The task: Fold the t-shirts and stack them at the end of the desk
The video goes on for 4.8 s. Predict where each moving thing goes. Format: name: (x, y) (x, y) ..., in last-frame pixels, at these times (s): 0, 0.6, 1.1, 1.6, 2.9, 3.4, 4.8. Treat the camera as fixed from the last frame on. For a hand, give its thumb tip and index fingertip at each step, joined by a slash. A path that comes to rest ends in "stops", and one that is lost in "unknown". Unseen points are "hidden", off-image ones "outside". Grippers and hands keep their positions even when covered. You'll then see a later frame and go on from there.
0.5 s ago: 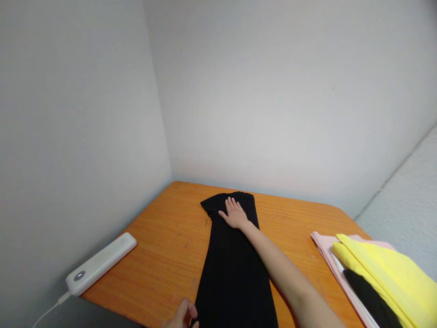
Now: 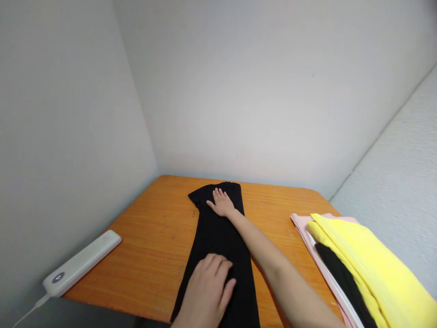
black t-shirt: (218, 246) (218, 246) (218, 246) (219, 240) (221, 226) (222, 226) (224, 228)
left hand: (228, 282)/(230, 268) (244, 298)/(247, 264) (243, 291)/(247, 264) (193, 199)/(191, 197) (212, 185)/(209, 185) (221, 190)/(222, 196) (221, 200)/(224, 194)

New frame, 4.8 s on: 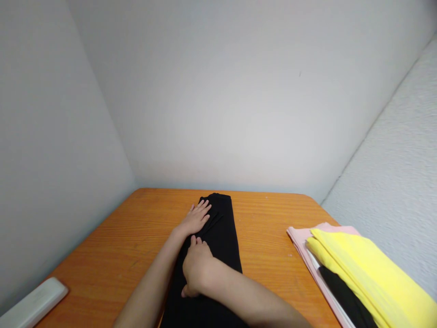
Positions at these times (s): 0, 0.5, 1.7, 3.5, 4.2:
black t-shirt: (210, 255) (210, 255) outside (216, 285) (218, 300)
left hand: (209, 216)/(212, 207) (209, 216)/(211, 206) outside (197, 230)/(195, 236) (242, 276)/(244, 255)
right hand: (184, 302)/(184, 250) (174, 319)/(183, 260) outside (238, 237)/(240, 242) outside

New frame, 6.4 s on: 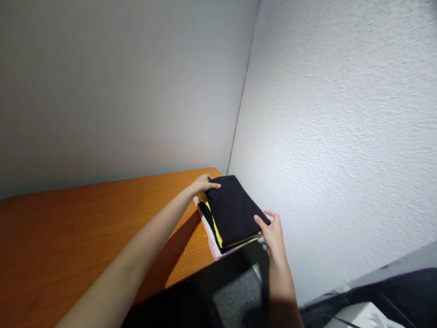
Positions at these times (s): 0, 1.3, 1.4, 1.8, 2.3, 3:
black t-shirt: (236, 211) (232, 212) (230, 213) (230, 213) (229, 209) (223, 207)
pile of yellow, black and white t-shirts: (215, 228) (215, 228) (215, 228) (215, 228) (199, 217) (192, 210)
pink t-shirt: (209, 235) (209, 235) (209, 235) (209, 235) (195, 218) (188, 215)
left hand: (221, 186)/(214, 184) (226, 200)/(226, 196) (225, 199)/(225, 195) (182, 194)/(184, 186) (93, 262)/(107, 245) (140, 284)/(155, 267)
right hand: (257, 216)/(266, 213) (220, 215)/(225, 204) (220, 215)/(225, 204) (229, 211)/(230, 208) (206, 236)/(224, 214) (209, 224)/(214, 210)

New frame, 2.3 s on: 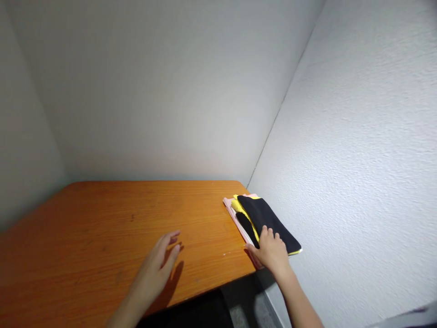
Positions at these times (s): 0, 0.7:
left hand: (178, 245)/(180, 234) (212, 272)/(216, 261)
right hand: (248, 243)/(264, 225) (253, 232)/(257, 220)

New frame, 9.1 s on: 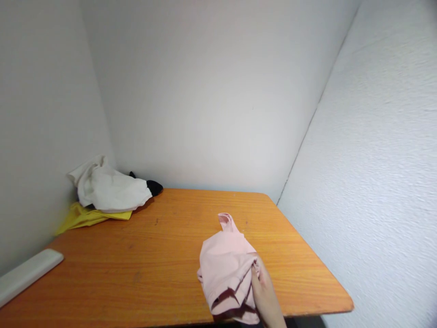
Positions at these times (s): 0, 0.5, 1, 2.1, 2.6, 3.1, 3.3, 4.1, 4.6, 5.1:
pink t-shirt: (229, 269) (228, 267) (226, 261) (252, 306) (253, 322) (229, 300) (230, 245) (217, 243) (215, 247) (215, 247)
right hand: (248, 264)/(241, 263) (244, 265)/(237, 265) (227, 283)/(224, 296) unknown

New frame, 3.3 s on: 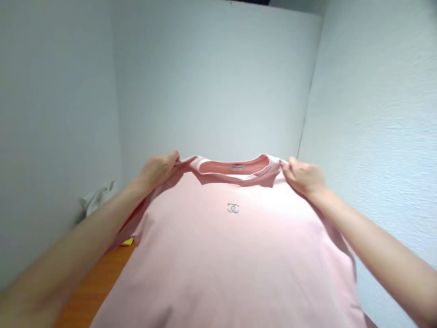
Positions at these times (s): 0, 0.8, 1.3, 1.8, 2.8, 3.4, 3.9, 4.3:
pink t-shirt: (236, 260) (223, 273) (221, 277) stops
left hand: (185, 164)/(176, 160) (209, 220)/(205, 214) unknown
right hand: (281, 164)/(288, 167) (238, 218)/(243, 213) (236, 216)/(241, 212) (237, 214)/(242, 210) (256, 273)/(261, 255) (243, 280)/(247, 261) (274, 297)/(275, 274) (283, 297)/(285, 273)

